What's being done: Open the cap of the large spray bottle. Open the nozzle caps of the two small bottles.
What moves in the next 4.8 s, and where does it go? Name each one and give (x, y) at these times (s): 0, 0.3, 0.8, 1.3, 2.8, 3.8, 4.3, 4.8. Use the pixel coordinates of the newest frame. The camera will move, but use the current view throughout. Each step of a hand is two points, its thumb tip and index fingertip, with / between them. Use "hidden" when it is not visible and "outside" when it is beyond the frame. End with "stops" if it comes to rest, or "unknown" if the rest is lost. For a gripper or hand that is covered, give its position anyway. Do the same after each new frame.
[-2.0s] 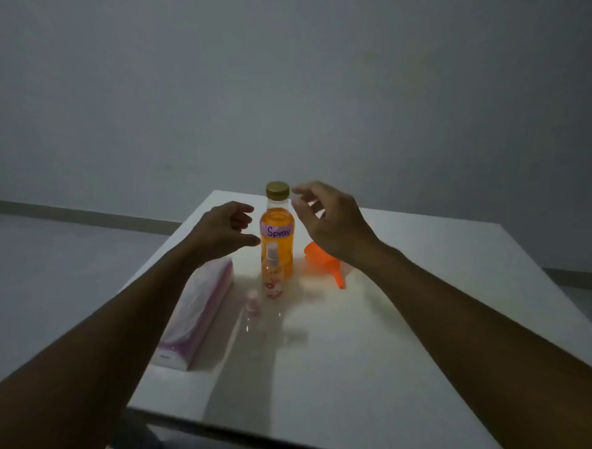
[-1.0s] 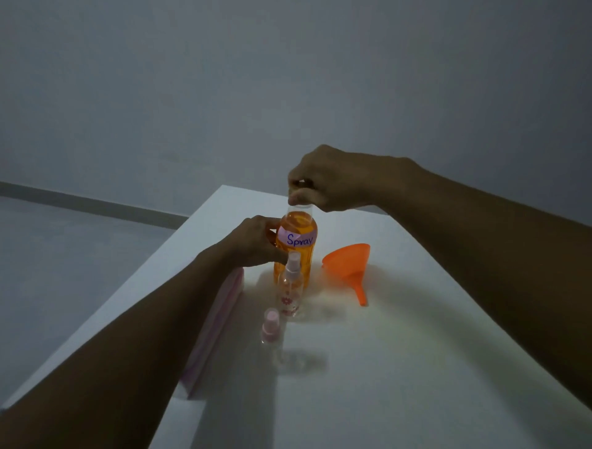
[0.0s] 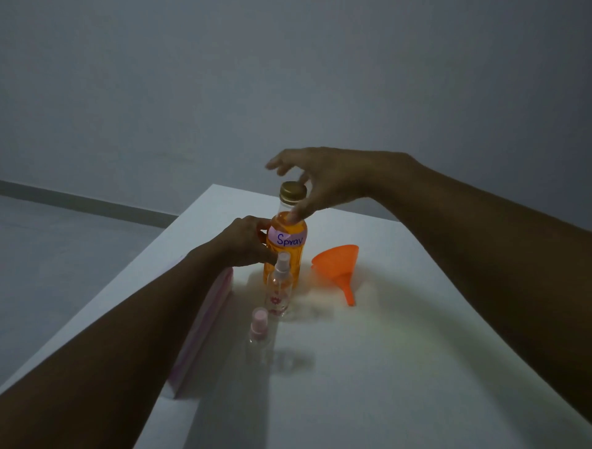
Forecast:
gold screw cap: (293, 191) (291, 188) hidden hidden (319, 300) stops
small clear bottle with red print: (278, 293) (278, 293) (278, 293) (278, 293) (400, 357) (418, 363) (435, 372) (435, 368)
pale pink spray nozzle with tube: (283, 262) (283, 262) (283, 262) (283, 262) (458, 368) (478, 369) (487, 364) (559, 383)
left hand: (287, 257)/(286, 236) (287, 258)/(285, 236) (288, 259)/(283, 238) (279, 262)/(278, 236) (436, 391)/(415, 347) (444, 391)/(427, 351) (458, 372)/(442, 371) (457, 359)/(440, 371)
right hand: (284, 211)/(270, 174) (276, 196)/(290, 188) (315, 282)/(323, 277) (303, 306)/(305, 292) (463, 361)/(445, 356) (455, 383)/(448, 327) (473, 370)/(465, 344) (538, 381)/(537, 362)

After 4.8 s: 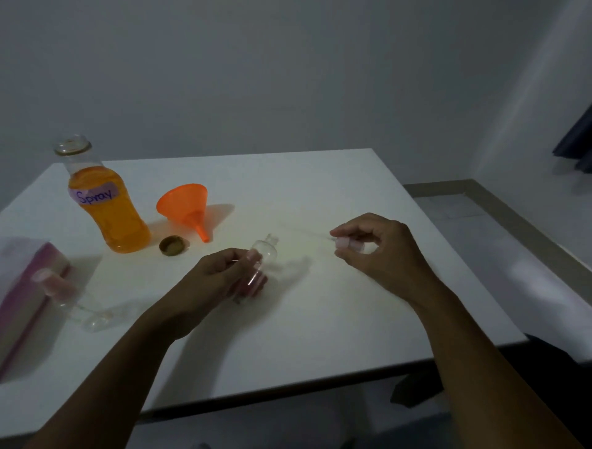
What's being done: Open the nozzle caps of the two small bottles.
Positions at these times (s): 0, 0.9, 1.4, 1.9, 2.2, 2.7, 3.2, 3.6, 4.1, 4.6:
small clear bottle with red print: (256, 267) (374, 244) stops
pale pink spray nozzle with tube: (348, 243) (405, 236) stops
small plain clear bottle: (86, 313) (86, 313) (86, 313) (86, 313) (86, 313) (205, 273) (240, 275) (232, 281) (235, 280) (243, 281)
pink spray nozzle with tube: (55, 285) (55, 285) (55, 285) (55, 285) (55, 285) (237, 265) (274, 264) (270, 273) (271, 274) (284, 269)
left hand: (257, 251)/(264, 268) (387, 260)/(374, 236) (343, 293)/(335, 252) (148, 323)/(116, 310) (110, 302)/(46, 312) (226, 282)/(215, 256) (254, 276)/(252, 263) (252, 287)/(248, 266) (254, 290)/(250, 265) (255, 286)/(252, 275)
right hand: (339, 248)/(336, 234) (403, 237)/(405, 229) (411, 267)/(415, 246) (291, 326)/(276, 301) (255, 317)/(250, 281) (255, 289)/(256, 262) (267, 268)/(265, 261) (271, 251)/(270, 252) (264, 260)/(268, 277) (277, 288)/(268, 249)

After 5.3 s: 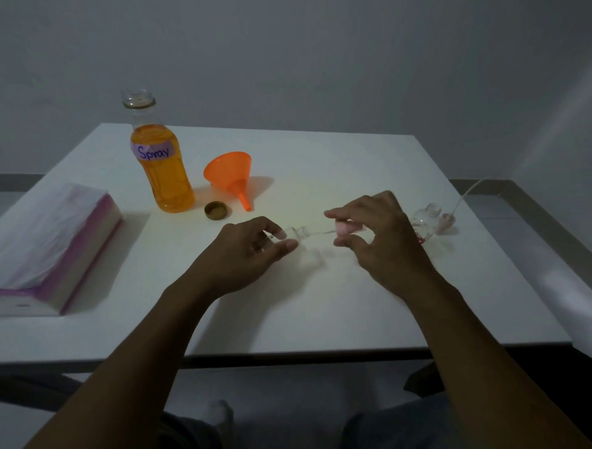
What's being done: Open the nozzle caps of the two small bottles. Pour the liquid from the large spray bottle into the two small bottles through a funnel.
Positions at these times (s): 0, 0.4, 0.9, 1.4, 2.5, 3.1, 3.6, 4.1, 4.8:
large bottle labeled Spray: (160, 161) (160, 161) (160, 161) (160, 161) (160, 160) (148, 167) (199, 193) (222, 201) (236, 163)
orange funnel: (229, 174) (229, 174) (229, 174) (229, 174) (229, 169) (237, 126) (335, 157) (332, 172) (327, 181)
small plain clear bottle: (285, 237) (280, 215) (315, 238) stops
pink spray nozzle with tube: (348, 227) (350, 212) (342, 215) (342, 219) (342, 219) (342, 219) (342, 219) (342, 219) hidden
left hand: (292, 237)/(284, 237) (291, 226)/(286, 222) (323, 249)/(317, 231) (311, 265)/(295, 224) (181, 170)/(149, 153) (174, 180)/(143, 162) (222, 211)/(202, 186) (241, 221)/(217, 189) (231, 193)/(225, 137)
right hand: (339, 236)/(333, 217) (346, 214)/(347, 205) (342, 209)/(352, 194) (362, 246)/(361, 221) (203, 171)/(257, 156) (207, 126)/(262, 100) (318, 178)/(359, 126) (316, 194)/(354, 142) (312, 208)/(348, 151)

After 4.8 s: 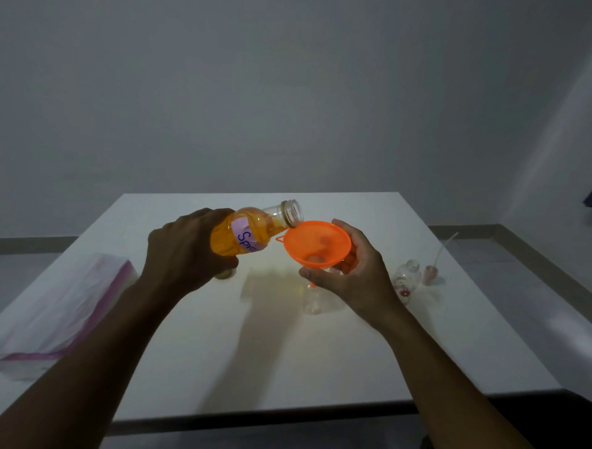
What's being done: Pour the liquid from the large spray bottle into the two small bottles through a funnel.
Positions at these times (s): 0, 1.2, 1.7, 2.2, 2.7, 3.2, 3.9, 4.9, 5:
large bottle labeled Spray: (240, 233) (244, 227) (244, 226) (244, 225) (243, 225) (242, 227) (243, 234) (257, 226) (271, 225)
orange funnel: (316, 246) (317, 246) (317, 246) (316, 247) (315, 247) (315, 247) (315, 242) (361, 211) (385, 208)
left hand: (236, 259)/(231, 214) (230, 249)/(237, 200) (231, 248)/(236, 198) (230, 248)/(236, 197) (228, 247)/(234, 198) (229, 249)/(233, 200) (241, 260)/(235, 215) (260, 255)/(244, 213) (276, 254)/(261, 211)
right hand: (304, 271)/(333, 221) (305, 270)/(331, 220) (307, 270)/(333, 220) (306, 270)/(331, 220) (306, 270)/(332, 221) (306, 270)/(332, 220) (306, 263)/(332, 215) (349, 230)/(379, 189) (375, 225)/(405, 186)

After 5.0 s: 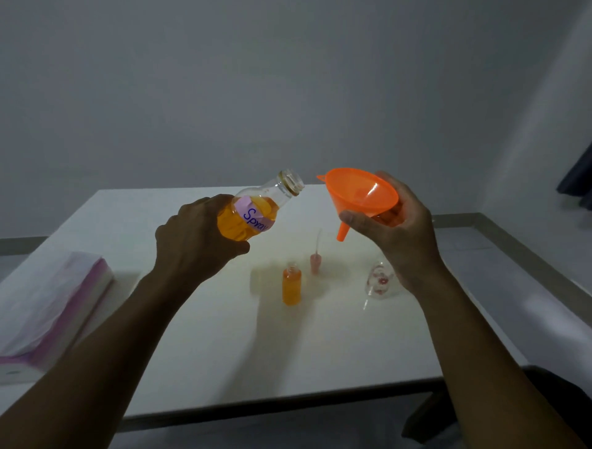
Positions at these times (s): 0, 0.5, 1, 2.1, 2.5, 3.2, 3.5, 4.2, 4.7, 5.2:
large bottle labeled Spray: (247, 216) (312, 210) (321, 205) (326, 200) stops
orange funnel: (359, 195) (434, 209) (434, 216) (435, 217) (432, 217) (428, 217) stops
left hand: (254, 246)/(237, 202) (313, 238)/(298, 192) (313, 230)/(311, 184) (308, 219)/(314, 174) stops
right hand: (350, 213)/(381, 174) (400, 225)/(429, 189) (391, 243)/(419, 199) (392, 241)/(417, 198) stops

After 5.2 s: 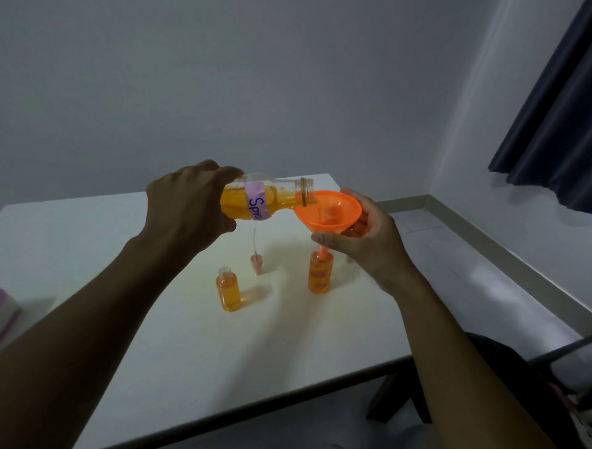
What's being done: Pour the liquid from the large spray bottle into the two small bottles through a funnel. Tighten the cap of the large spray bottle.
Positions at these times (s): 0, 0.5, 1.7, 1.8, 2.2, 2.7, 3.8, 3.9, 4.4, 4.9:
large bottle labeled Spray: (250, 199) (247, 198) (188, 210) (162, 215) (50, 247) (54, 253) (66, 254) (69, 252) (77, 247) (80, 248)
gold screw cap: hidden hidden hidden hidden (129, 279) (129, 279) (125, 275) (115, 235) (30, 175) (34, 192)
orange funnel: (327, 214) (328, 211) (306, 173) (252, 173) (95, 221) (91, 242) (29, 246) stops
left hand: (232, 222)/(233, 172) (233, 223)/(232, 171) (203, 237)/(171, 194) (174, 237)/(138, 203) (77, 255)/(32, 239) (74, 257)/(32, 243) (90, 282)/(63, 260) (95, 282)/(65, 259) (95, 276)/(74, 259) (99, 277)/(80, 262)
right hand: (317, 235)/(343, 189) (319, 233)/(345, 187) (308, 192)/(344, 148) (253, 193)/(293, 150) (119, 228)/(171, 195) (118, 247)/(165, 216) (104, 269)/(114, 254) (90, 235)/(92, 218) (7, 189)/(25, 169) (50, 195)/outside

